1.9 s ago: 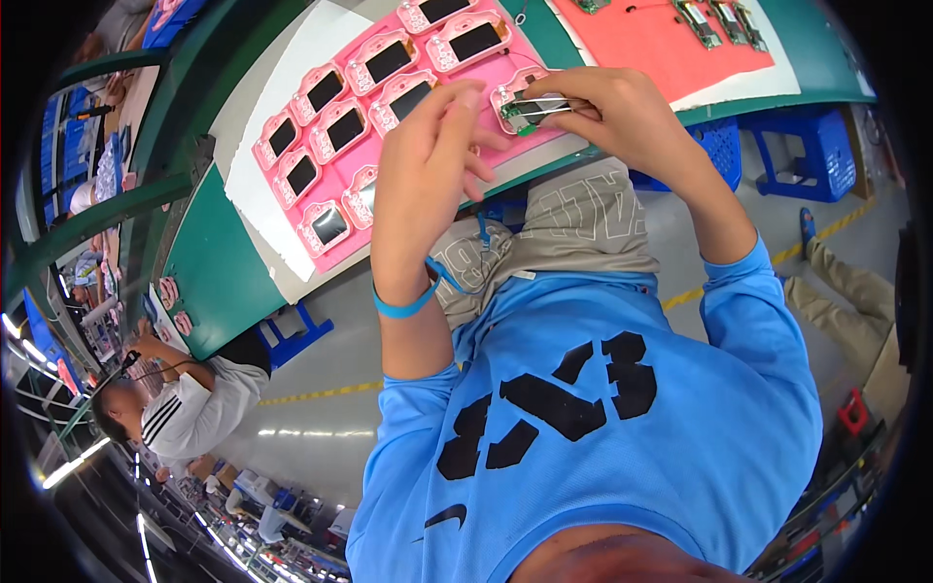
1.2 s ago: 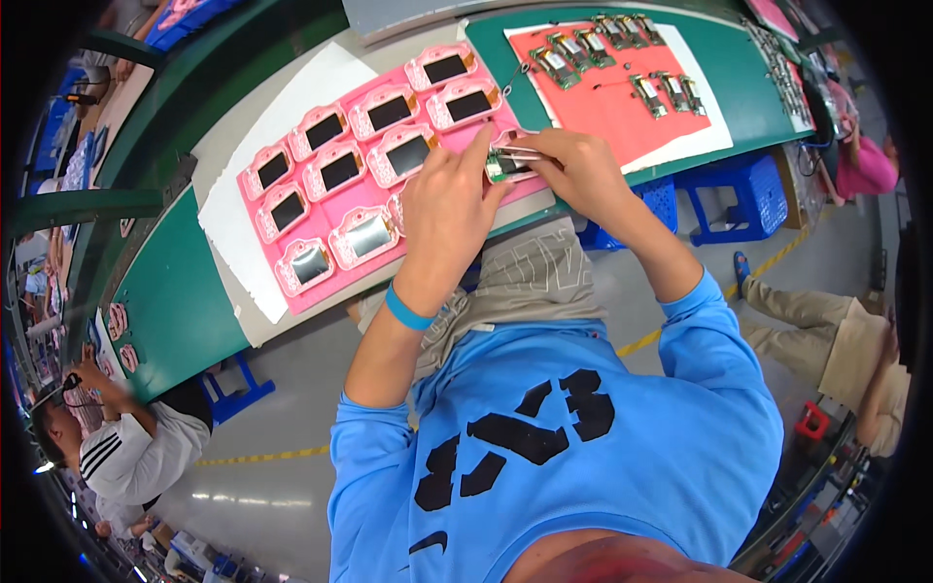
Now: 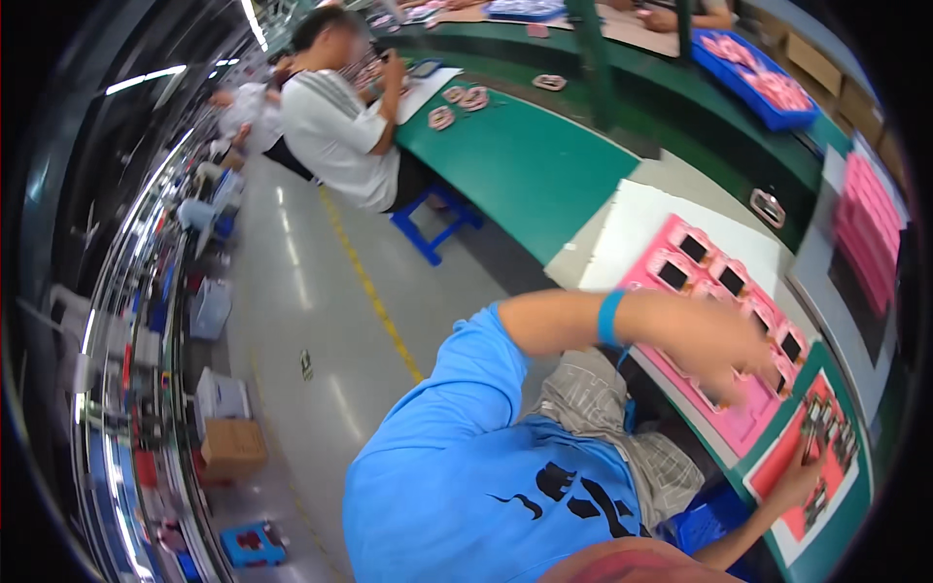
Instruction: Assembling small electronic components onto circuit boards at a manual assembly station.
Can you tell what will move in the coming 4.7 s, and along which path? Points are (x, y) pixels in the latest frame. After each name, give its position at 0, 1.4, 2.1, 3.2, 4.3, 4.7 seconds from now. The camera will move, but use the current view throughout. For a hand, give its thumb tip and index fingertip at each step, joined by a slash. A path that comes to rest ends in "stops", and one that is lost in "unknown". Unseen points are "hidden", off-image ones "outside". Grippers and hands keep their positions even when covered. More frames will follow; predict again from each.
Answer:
metal tweezers: hidden hidden (746, 476) (715, 445) (711, 422) (703, 412)
green circuit board with battery: hidden hidden (741, 458) (685, 378) (720, 365) (717, 363)
left hand: (734, 399)/(749, 377) (631, 496)/(649, 495) (743, 458)/(763, 443) (699, 392)/(687, 397) (722, 386)/(725, 368) (717, 381)/(724, 362)
right hand: (807, 443)/(818, 439) (827, 419)/(826, 418) (741, 476)/(757, 458) (710, 454)/(695, 441) (709, 431)/(698, 420) (698, 422)/(685, 416)

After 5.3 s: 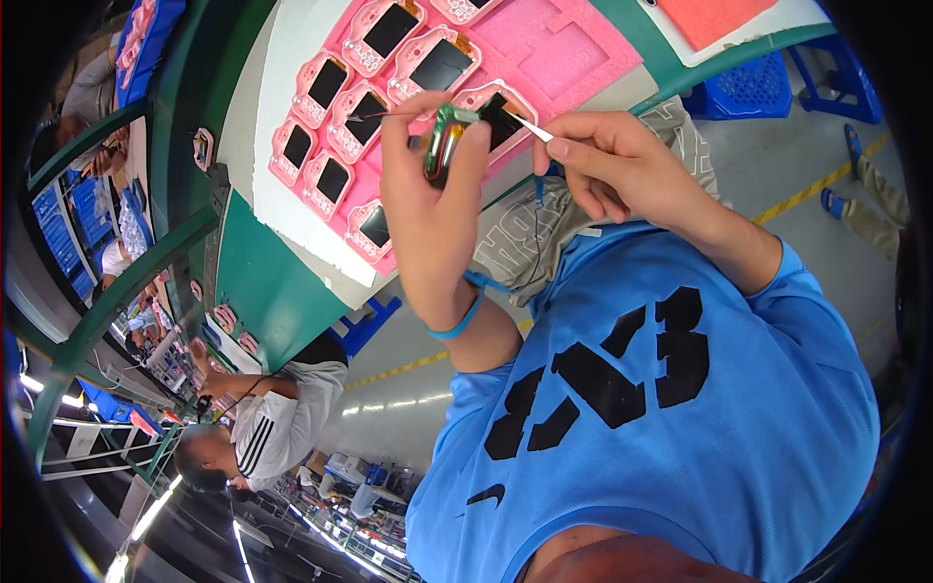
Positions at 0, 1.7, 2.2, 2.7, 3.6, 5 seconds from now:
metal tweezers: (539, 134) (575, 107) (547, 67) (575, 4) outside (486, 185)
pink casing with screen: (497, 121) (548, 74) (532, 89) (529, 103) (210, 98) (210, 98)
green circuit board with battery: (446, 141) (556, 131) (523, 109) (537, 123) (157, 192) (157, 192)
green circuit board with battery: outside outside outside outside outside (408, 183)
left hand: (478, 134)/(457, 111) (522, 71)/(531, 54) (524, 123)/(490, 58) (523, 149)/(441, 74) (390, 121)/(371, 74) (436, 171)/(414, 156)
right hand: (556, 149)/(542, 176) (591, 97)/(556, 65) (560, 87)/(538, 58) (617, 52)/(595, 7) outside (504, 189)/(501, 216)

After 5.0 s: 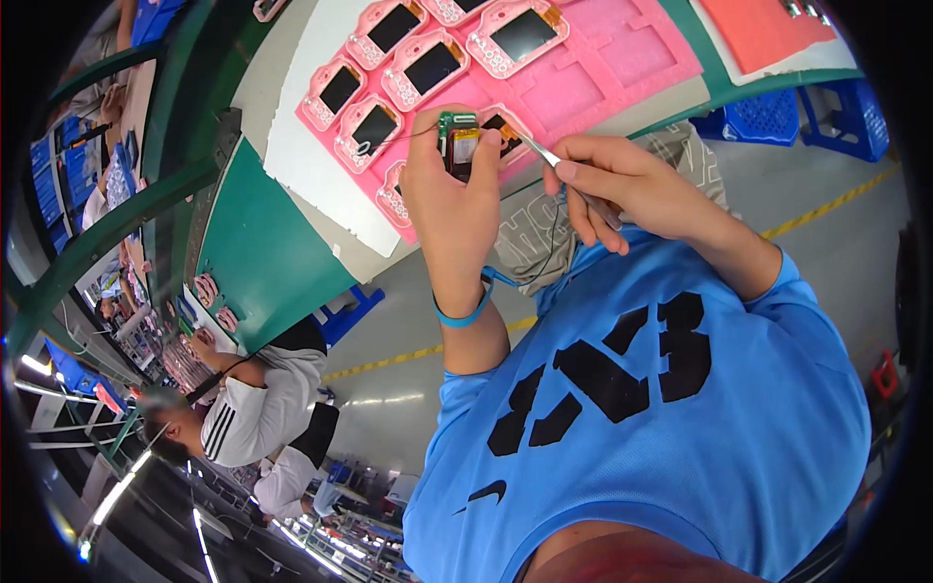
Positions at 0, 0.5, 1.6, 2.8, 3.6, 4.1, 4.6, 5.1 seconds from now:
metal tweezers: (547, 156) (540, 167) (543, 167) (554, 160) (558, 157) (560, 156) (665, 113) (536, 106)
pink casing with screen: (500, 138) (500, 138) (491, 143) (507, 132) (508, 134) (508, 135) (531, 120) (513, 119)
green circuit board with battery: (459, 144) (454, 143) (475, 177) (480, 163) (488, 147) (495, 162) (531, 146) (514, 102)
left hand: (494, 135)/(472, 118) (491, 138)/(470, 116) (494, 174)/(489, 149) (505, 159)/(502, 147) (503, 137)/(508, 133) (520, 160)/(515, 137) (502, 104)/(529, 99) (467, 156)/(461, 116)
right hand: (566, 162)/(557, 189) (547, 172)/(547, 201) (567, 182)/(555, 183) (581, 175)/(560, 169) (579, 162)/(566, 171) (593, 165)/(572, 165) (644, 124)/(610, 82) (541, 123)/(505, 93)

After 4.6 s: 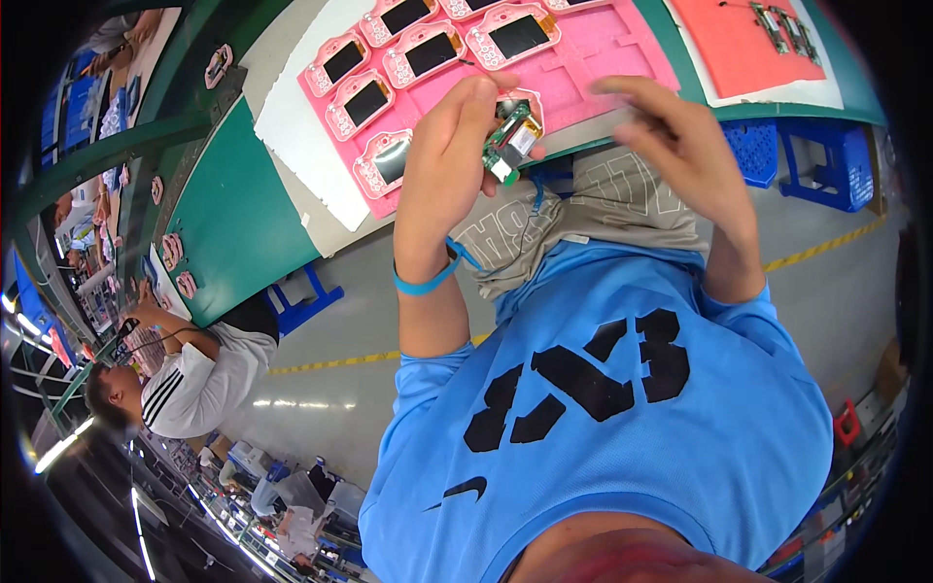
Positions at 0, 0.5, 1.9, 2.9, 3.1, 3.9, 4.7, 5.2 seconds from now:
metal tweezers: (641, 120) (522, 101) (593, 80) (758, 32) (783, 31) (554, 200) (496, 143) (449, 165)
pink casing with screen: (516, 114) (502, 112) (483, 104) (221, 65) stops
green circuit board with battery: (512, 143) (498, 106) (481, 107) outside stops
green circuit board with battery: (770, 28) (770, 28) (770, 28) (759, 27) (756, 17) hidden (387, 139) (372, 153)
left hand: (491, 87)/(517, 91) (451, 132)/(452, 98) (464, 154)/(421, 84) (294, 21)/outside (480, 306)/(513, 230) (397, 222)/(416, 205) (410, 135)/(401, 135) (407, 147)/(391, 134)
right hand: (620, 128)/(594, 87) (525, 117)/(496, 85) (604, 82)/(599, 57) (769, 49)/(778, 46) (767, 39)/(778, 54) (548, 220)/(511, 185) (510, 159)/(503, 172) (456, 179)/(464, 196)

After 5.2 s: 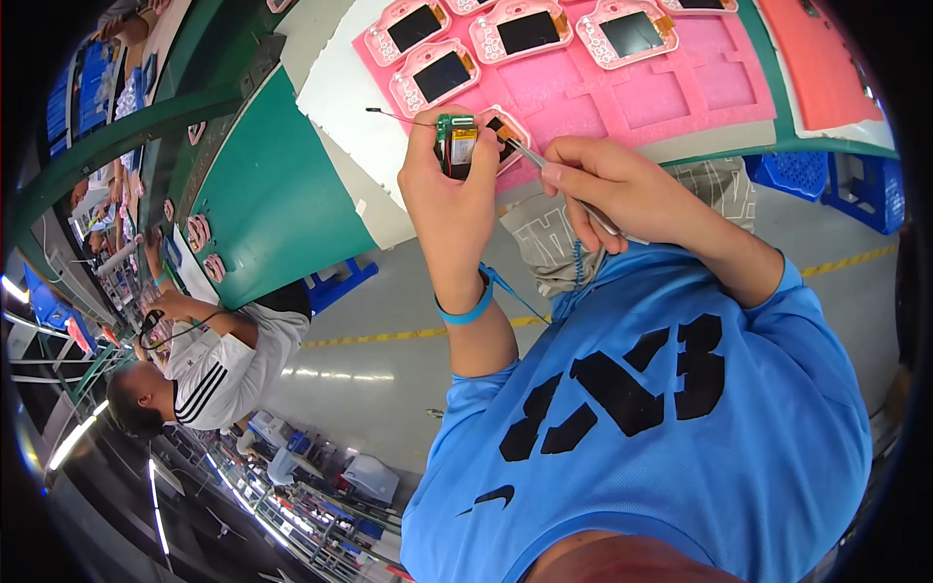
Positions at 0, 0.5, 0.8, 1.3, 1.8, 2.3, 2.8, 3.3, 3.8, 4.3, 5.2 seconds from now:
metal tweezers: (539, 163) (531, 163) (532, 172) (529, 171) (533, 171) (664, 123) (566, 98) (575, 113) (569, 115) (565, 129) (687, 74)
pink casing with screen: (501, 138) (501, 138) (486, 151) (490, 147) (493, 143) (526, 110) (531, 120) (556, 159) (556, 157) (541, 157) (526, 151)
green circuit board with battery: (456, 144) (452, 151) (462, 190) (462, 182) (464, 173) (517, 158) (534, 134) (541, 169) (537, 179) (525, 181) (530, 168)
left hand: (490, 137)/(471, 121) (483, 144)/(468, 129) (490, 179)/(482, 154) (492, 171)/(485, 146) (498, 160)/(491, 140) (488, 91)/(521, 82) (506, 160)/(470, 103) (567, 184)/(519, 126) (565, 177)/(507, 129) (566, 170)/(488, 119) (519, 171)/(447, 119)
right hand: (548, 180)/(554, 200) (543, 176)/(549, 196) (546, 188)/(535, 196) (557, 183)/(547, 178) (555, 186)/(555, 193) (631, 129)/(600, 86) (577, 138)/(537, 99) (579, 164)/(549, 127) (586, 154)/(561, 119) (584, 145)/(561, 116) (689, 91)/(673, 65)

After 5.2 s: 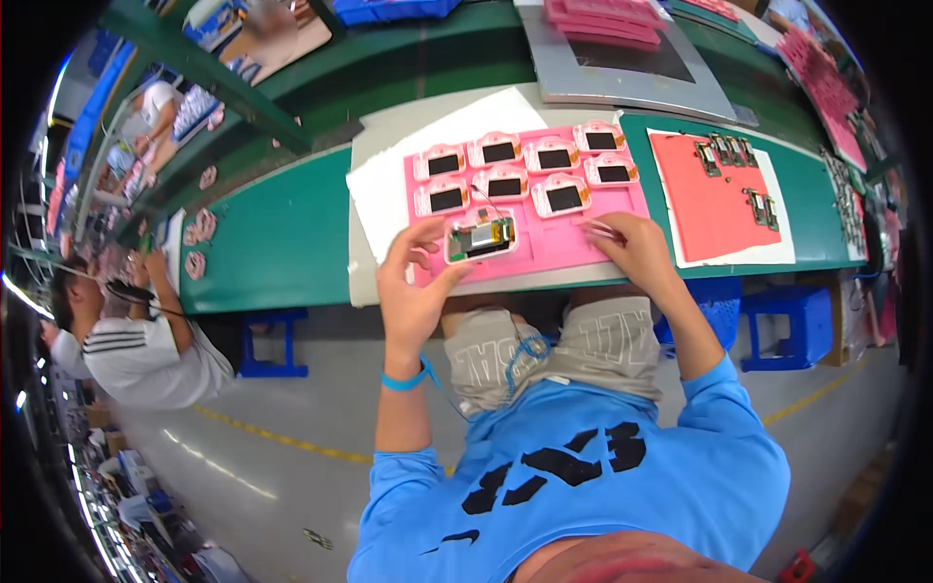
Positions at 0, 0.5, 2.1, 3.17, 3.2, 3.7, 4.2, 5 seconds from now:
metal tweezers: (601, 230) hidden (596, 194) (608, 245) (614, 234) (625, 239) (619, 240) (595, 271)
pink casing with screen: (481, 236) (429, 86) hidden hidden hidden (419, 92) stops
pink casing with screen: (561, 197) (561, 197) (556, 203) (574, 245) (571, 238) (587, 232) stops
green circuit board with battery: (481, 236) (429, 86) hidden hidden hidden (419, 92) stops
green circuit board with battery: (707, 159) (707, 159) hidden (560, 330) (547, 318) (544, 240) (561, 228) (545, 238)
left hand: (473, 261)/(444, 214) (416, 100)/(407, 78) (600, 423)/(615, 427) (589, 333)/(592, 345) (577, 323)/(581, 334) (566, 236)/(573, 250) (582, 226)/(569, 221) (576, 234)/(568, 223)
right hand: (600, 242)/(592, 224) (662, 214)/(659, 208) (569, 194)/(568, 184) (595, 261)/(589, 247) (604, 256)/(595, 244) (634, 251)/(617, 252) (628, 250)/(612, 256) (598, 272)/(595, 293)

